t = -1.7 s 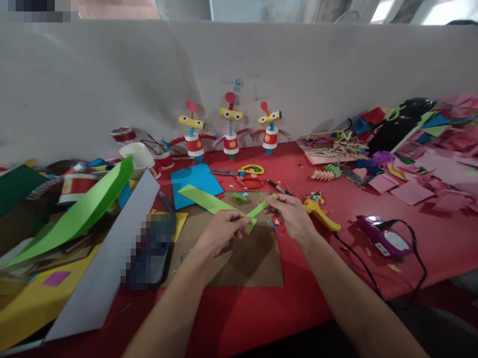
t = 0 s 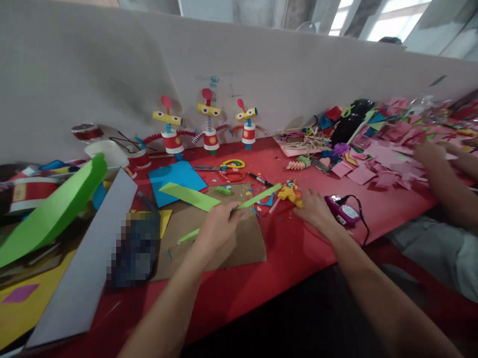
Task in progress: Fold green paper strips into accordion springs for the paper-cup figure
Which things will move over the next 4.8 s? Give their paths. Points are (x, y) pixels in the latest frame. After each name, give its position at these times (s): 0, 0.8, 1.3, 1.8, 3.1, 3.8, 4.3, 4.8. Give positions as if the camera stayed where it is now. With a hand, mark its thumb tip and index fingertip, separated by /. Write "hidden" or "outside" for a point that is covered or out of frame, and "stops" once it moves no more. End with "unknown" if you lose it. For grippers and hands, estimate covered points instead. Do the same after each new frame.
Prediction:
narrow folded green paper strip: (240, 207) (220, 209) (227, 221) (229, 228) (225, 236) stops
yellow hot glue gun: (291, 196) (291, 196) (288, 196) hidden (278, 228) (287, 224) (291, 222) (278, 227)
left hand: (242, 212)/(244, 213) (222, 216)/(220, 211) (234, 221)/(232, 223) (233, 228)/(232, 226) (240, 227)/(240, 226) stops
right hand: (297, 207)/(297, 192) (261, 255)/(246, 243) (297, 208)/(296, 194) unknown

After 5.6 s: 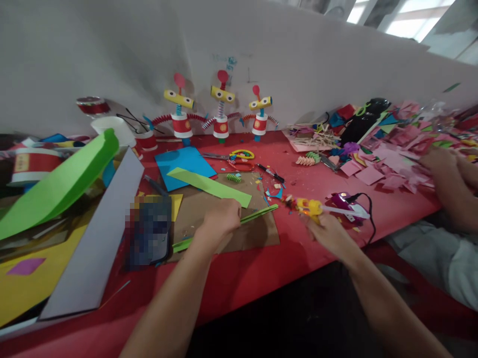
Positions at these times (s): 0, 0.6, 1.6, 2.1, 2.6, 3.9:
narrow folded green paper strip: (233, 224) (257, 186) (249, 185) (244, 199) (247, 193) (236, 190)
yellow hot glue gun: (309, 208) (314, 190) stops
left hand: (234, 225)/(237, 223) (240, 197)/(243, 201) (250, 191)/(251, 183) (249, 183)/(247, 189) (244, 183)/(240, 186) (236, 180)/(229, 188)
right hand: (298, 213)/(303, 226) (256, 189)/(253, 185) (257, 178)/(253, 185) (284, 162)/(276, 172) (246, 197)/(245, 203) (245, 197)/(245, 208)

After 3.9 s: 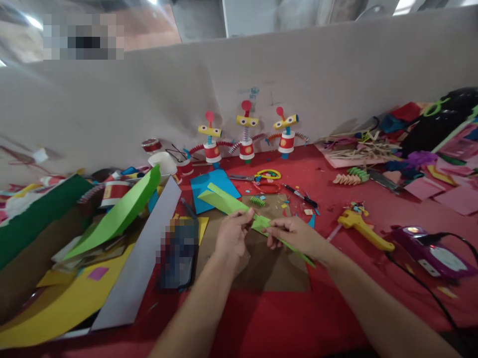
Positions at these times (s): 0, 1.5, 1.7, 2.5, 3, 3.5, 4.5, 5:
narrow folded green paper strip: (256, 220) (270, 231) (284, 229) (270, 239) (271, 239) (271, 240) (269, 244) (272, 213)
yellow hot glue gun: (359, 225) (350, 220) (353, 222) (319, 249) (321, 237) (328, 223) (305, 252) (347, 227)
left hand: (256, 209)/(249, 216) (264, 237)/(266, 240) (272, 242)/(270, 243) (264, 247)/(266, 244) (264, 248)/(266, 244) (266, 247)/(267, 244) (261, 260)/(263, 244) (258, 230)/(264, 226)
right hand: (266, 229)/(266, 240) (355, 227)/(356, 215) (360, 233)/(361, 218) (314, 259)/(314, 262) (316, 245)/(317, 249) (321, 227)/(326, 234) (307, 256)/(307, 258) (340, 229)/(336, 209)

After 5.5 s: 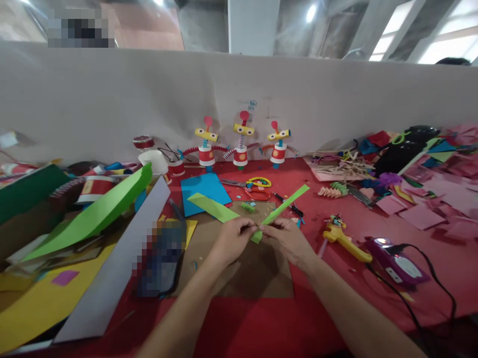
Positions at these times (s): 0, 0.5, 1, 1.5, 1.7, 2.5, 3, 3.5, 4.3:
narrow folded green paper strip: (271, 217) (278, 215) (280, 218) (275, 221) (273, 219) (254, 207) (280, 206) (253, 219) (261, 212)
left hand: (257, 228)/(259, 235) (261, 231)/(260, 237) (259, 232)/(258, 238) (258, 231)/(257, 236) (256, 230)/(255, 236) (242, 221)/(241, 226) (228, 211)/(226, 203) (261, 220)/(260, 217) (245, 212)/(242, 205)
right hand: (261, 227)/(260, 229) (266, 224)/(265, 223) (269, 222)/(270, 223) (276, 216)/(277, 219) (281, 213)/(282, 215) (316, 194)/(313, 201) (298, 202)/(298, 199) (274, 219)/(273, 214) (284, 210)/(284, 207)

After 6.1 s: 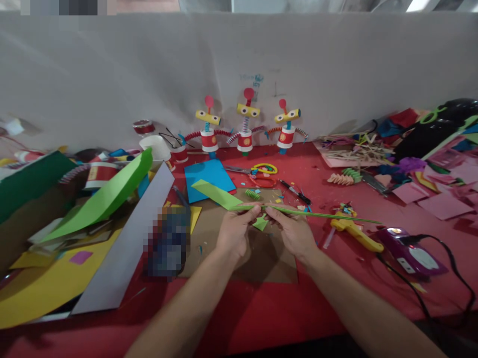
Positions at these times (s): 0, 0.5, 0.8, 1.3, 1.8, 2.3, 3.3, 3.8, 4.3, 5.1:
narrow folded green paper strip: (291, 211) (255, 189) (252, 180) (237, 200) (249, 198) (266, 185) (243, 200) stops
wide green paper strip: (227, 201) (227, 201) (227, 201) (227, 201) (227, 201) (227, 201) (232, 217) (246, 240) (244, 236) (246, 267)
left hand: (261, 205)/(257, 204) (221, 186)/(218, 189) (233, 189)/(234, 188) (240, 195)/(240, 195) (230, 192)/(225, 194) (196, 184)/(196, 186) (264, 237)/(265, 226) (260, 236)/(262, 230) (262, 231)/(265, 228) (244, 267)/(251, 254)
right hand: (271, 207)/(268, 204) (306, 188)/(309, 186) (297, 197)/(299, 193) (282, 208)/(281, 192) (285, 200)/(287, 198) (297, 194)/(300, 192) (274, 206)/(276, 199) (272, 222)/(269, 218) (276, 237)/(269, 232) (277, 269)/(271, 266)

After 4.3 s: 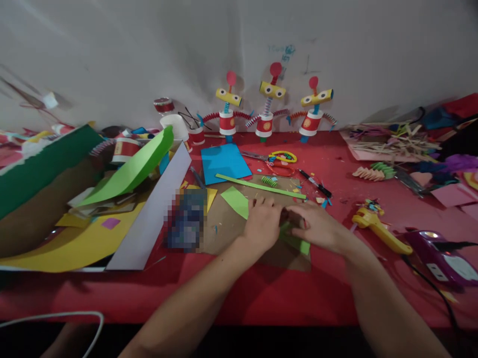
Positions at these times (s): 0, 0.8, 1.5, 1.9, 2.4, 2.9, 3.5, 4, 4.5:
wide green paper strip: (263, 219) (266, 248) (260, 256) (264, 255) (267, 255) (286, 264) (279, 270) (276, 269) (281, 271)
left hand: (277, 217)/(280, 215) (258, 250)/(265, 239) (263, 251)/(262, 252) (264, 248)/(259, 250) (264, 246)/(257, 248) (285, 249)/(279, 251) (235, 261)/(234, 265) (226, 260)/(222, 267) (235, 278)/(257, 254)
right hand: (291, 225)/(284, 219) (291, 256)/(284, 252) (305, 253)/(305, 255) (307, 250)/(312, 255) (313, 249)/(314, 251) (297, 272)/(289, 248) (291, 280)/(285, 254) stops

